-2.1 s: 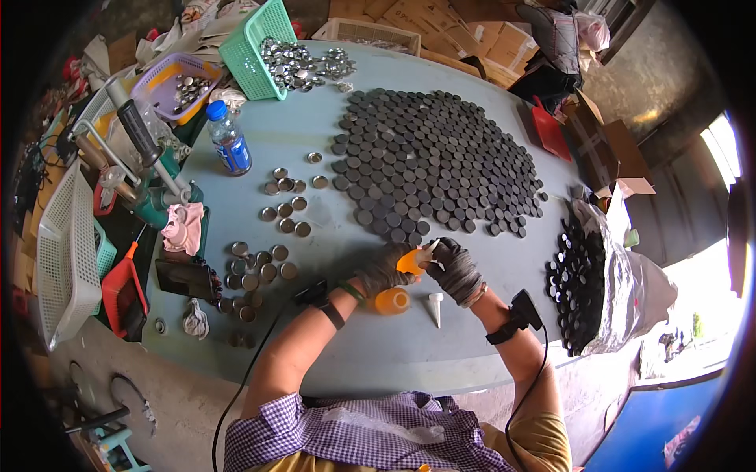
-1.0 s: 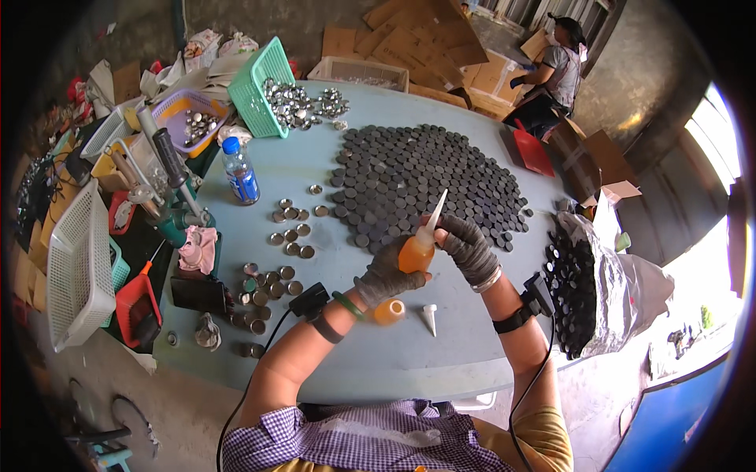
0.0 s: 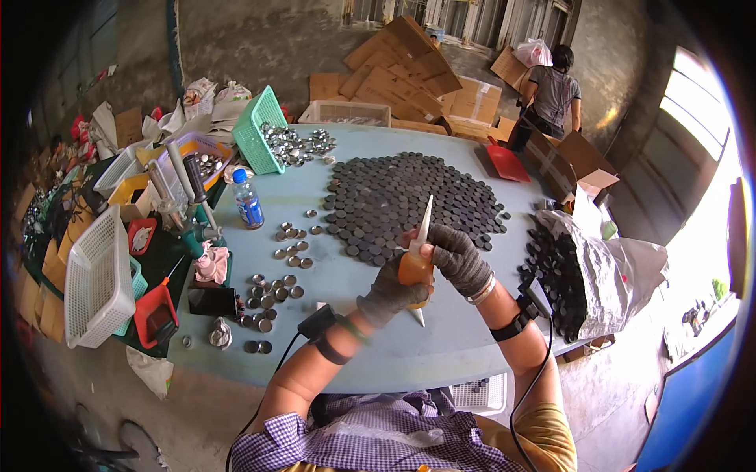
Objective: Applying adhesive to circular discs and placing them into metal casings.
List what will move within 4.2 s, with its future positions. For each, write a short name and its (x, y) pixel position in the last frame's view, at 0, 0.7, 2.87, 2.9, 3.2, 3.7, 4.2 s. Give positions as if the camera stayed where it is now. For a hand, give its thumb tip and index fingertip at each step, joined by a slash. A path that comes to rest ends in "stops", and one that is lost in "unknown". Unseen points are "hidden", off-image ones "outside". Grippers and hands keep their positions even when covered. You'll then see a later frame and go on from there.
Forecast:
orange glue squeeze bottle with white nozzle: (415, 264) (423, 278) (421, 262) (421, 262) (422, 264) (422, 263) (428, 265)
left hand: (426, 278)/(424, 259) (431, 313)/(446, 281) (435, 284)/(426, 257) (437, 285)/(426, 258) (433, 284)/(426, 255) (435, 281)/(427, 256) (440, 285)/(439, 264)
right hand: (425, 247)/(411, 236) (445, 265)/(411, 244) (435, 252)/(427, 227) (436, 253)/(427, 227) (432, 256)/(425, 232) (427, 259)/(427, 236) (438, 256)/(432, 229)

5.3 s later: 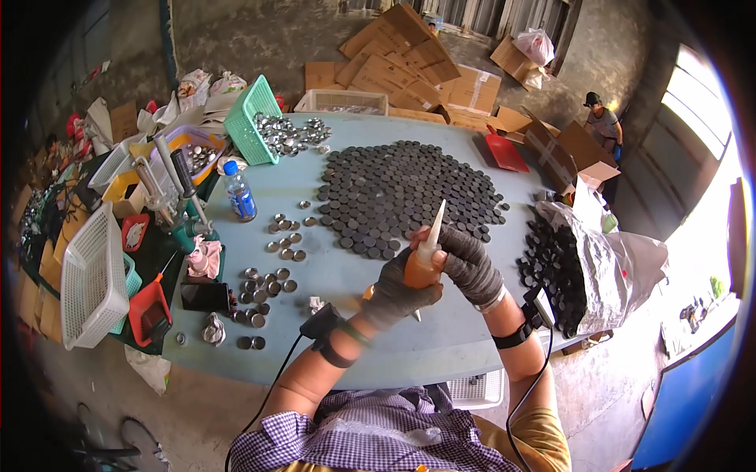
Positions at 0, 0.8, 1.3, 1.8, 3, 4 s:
orange glue squeeze bottle with white nozzle: (423, 265) (423, 268) (418, 263) (348, 212) (300, 174) (300, 174)
white pointed nozzle cap: (417, 315) (417, 315) (417, 315) (417, 315) (417, 315) (412, 274)
left hand: (437, 282)/(438, 262) (440, 279)/(438, 259) (439, 261)/(435, 243) (362, 214)/(352, 202) (322, 235)/(310, 217) (391, 310)/(369, 285)
right hand: (437, 257)/(418, 238) (436, 262)/(419, 241) (425, 255)/(415, 240) (447, 238)/(444, 230) (436, 302)/(434, 296) (409, 281)/(406, 273)

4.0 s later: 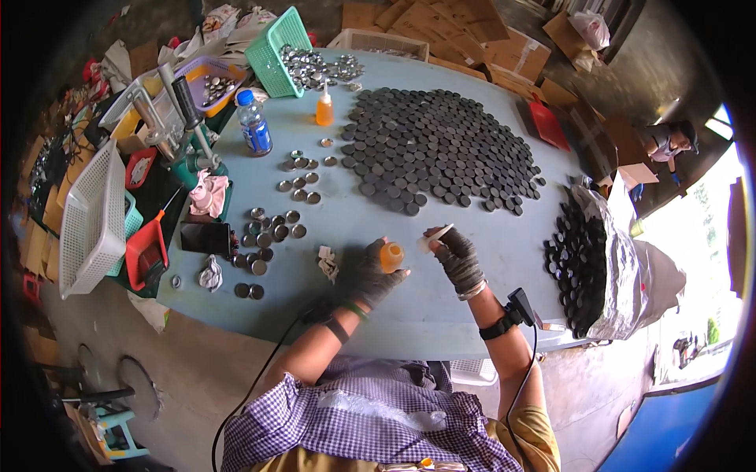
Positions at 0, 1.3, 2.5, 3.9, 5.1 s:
orange glue squeeze bottle: (390, 256) (409, 269) (422, 260) (405, 257) (426, 269)
white pointed nozzle cap: (435, 237) (429, 239) (443, 230) (407, 229) (438, 247)
left hand: (405, 272)/(385, 241) (421, 281)/(416, 250) (442, 272)/(427, 242) (418, 277)/(411, 244) (447, 275)/(441, 242)
right hand: (431, 245)/(429, 235) (430, 249)/(425, 237) (425, 260)/(426, 228) (410, 261)/(398, 232) (424, 265)/(424, 246)

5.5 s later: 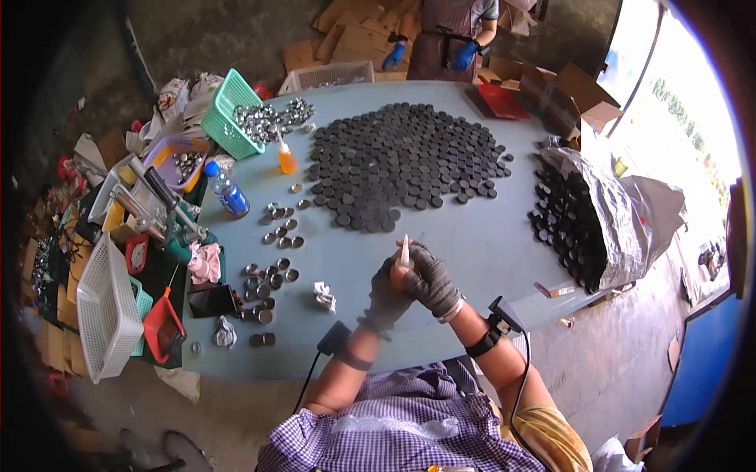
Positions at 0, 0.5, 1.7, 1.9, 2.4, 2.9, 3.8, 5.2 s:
orange glue squeeze bottle: (402, 273) (371, 263) (336, 255) stops
white pointed nozzle cap: (405, 253) (372, 247) (332, 242) stops
orange utility knife: (555, 290) (555, 290) (554, 298) (552, 298) (507, 290) (429, 304) (364, 340) (195, 441)
left hand: (421, 273)/(409, 248) (376, 261)/(369, 255) (373, 298)/(358, 279) (385, 302)/(374, 283) (431, 314)/(429, 306) (426, 332)/(426, 320) (385, 345)/(387, 339) (223, 439)/(229, 427)
right hand: (400, 271)/(400, 257) (411, 276)/(422, 256) (554, 303)/(556, 297) (546, 302)/(551, 300) (495, 302)/(493, 299) (431, 317)/(426, 313) (396, 305)/(395, 308) (163, 330)/(155, 321)

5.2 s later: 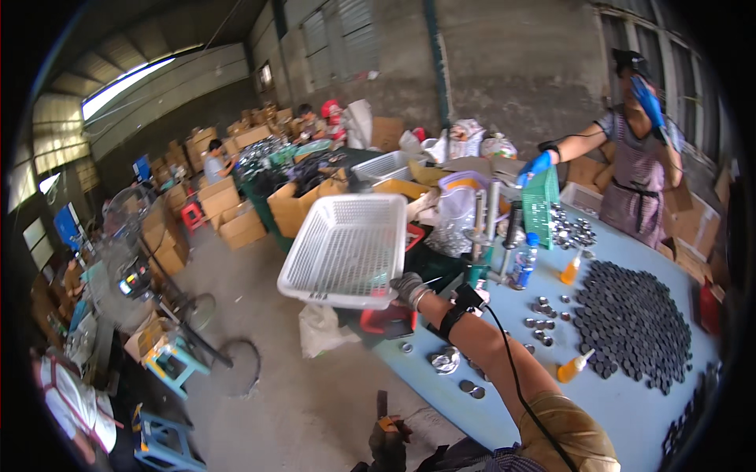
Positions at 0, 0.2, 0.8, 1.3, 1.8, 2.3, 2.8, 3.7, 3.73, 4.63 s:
orange utility knife: (384, 419) (387, 428) (451, 423) (500, 399) (560, 410) (569, 449) (571, 453) (570, 450) (570, 450) (563, 461)
white perforated plastic basket: (347, 249) (343, 262) (474, 121) (558, 120) hidden hidden hidden hidden hidden hidden
left hand: (379, 428)/(391, 424) (395, 433)/(401, 427) (456, 429)/(461, 424) (494, 407)/(500, 402) (550, 423)/(551, 423) (556, 458)/(560, 457) (556, 463)/(562, 459) (559, 459)/(561, 460) (559, 460)/(560, 460) (553, 469)/(551, 467)
right hand: (377, 307)/(375, 295) (393, 303)/(392, 291) (537, 189)/(533, 184) (603, 179)/(595, 180) (580, 412)/(573, 405) (590, 443)/(586, 444) (588, 449)/(587, 446) (585, 447)/(580, 444) (586, 447)/(582, 443) (575, 458)/(570, 457)

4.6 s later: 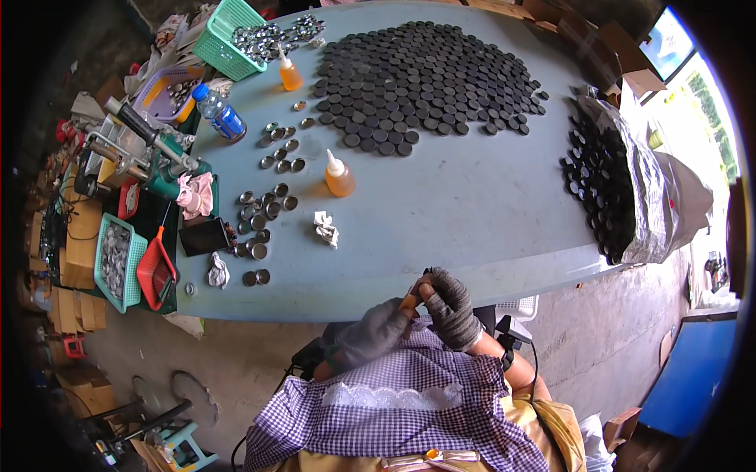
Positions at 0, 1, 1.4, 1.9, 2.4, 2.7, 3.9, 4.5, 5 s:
orange utility knife: (411, 299) (417, 253) (282, 145) (272, 107) (279, 88) stops
left hand: (408, 312)/(411, 303) (397, 280)/(404, 277) (288, 167)/(292, 165) (279, 124)/(279, 123) (270, 88)/(261, 89) (262, 133)/(263, 137) (167, 211)/(152, 211) (175, 270)/(157, 263) (141, 180)/(135, 168)
right hand: (424, 290)/(418, 289) (440, 237)/(433, 231) (455, 208)/(442, 201) (452, 201)/(445, 202) (456, 205)/(450, 210) (446, 212)/(445, 226) (407, 232)/(404, 237) (412, 225)/(414, 229) (433, 267)/(436, 260)

